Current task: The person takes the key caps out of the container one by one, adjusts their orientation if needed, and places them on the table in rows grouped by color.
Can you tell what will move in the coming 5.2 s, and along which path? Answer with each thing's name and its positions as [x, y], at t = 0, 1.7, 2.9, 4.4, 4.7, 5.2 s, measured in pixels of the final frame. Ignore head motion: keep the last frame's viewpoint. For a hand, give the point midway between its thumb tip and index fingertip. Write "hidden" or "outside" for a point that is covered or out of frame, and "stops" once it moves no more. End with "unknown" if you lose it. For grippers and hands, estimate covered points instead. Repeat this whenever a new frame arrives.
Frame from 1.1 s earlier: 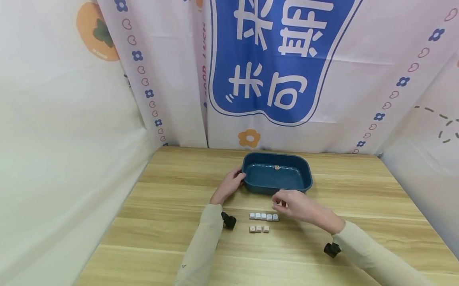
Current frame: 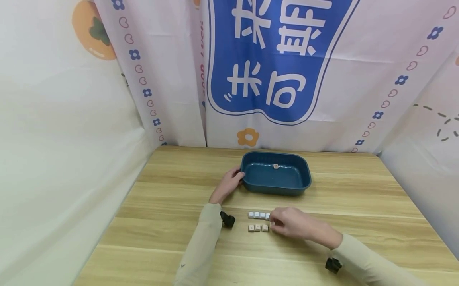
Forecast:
right hand: [264, 226] [267, 201] [270, 174] [266, 169] stops

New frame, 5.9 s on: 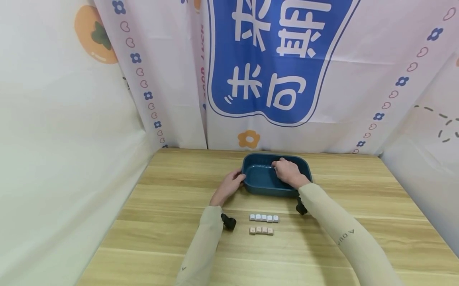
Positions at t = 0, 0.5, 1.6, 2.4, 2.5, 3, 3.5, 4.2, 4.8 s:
pale pink key cap: [274, 167] [274, 166] [276, 160] [279, 164] [280, 164] [281, 170] [279, 178] [277, 190] [278, 200]
right hand: [267, 168] [266, 168] [268, 161] [271, 163] [271, 164] [271, 171] [271, 179] [270, 190] [269, 202]

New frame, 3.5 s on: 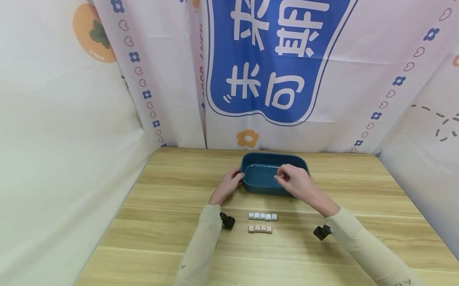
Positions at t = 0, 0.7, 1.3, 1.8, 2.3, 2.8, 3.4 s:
pale pink key cap: [278, 176] [276, 189] [276, 198] [274, 209] [275, 220] [274, 228] hidden
right hand: [270, 178] [268, 189] [267, 200] [266, 212] [266, 222] [266, 231] unknown

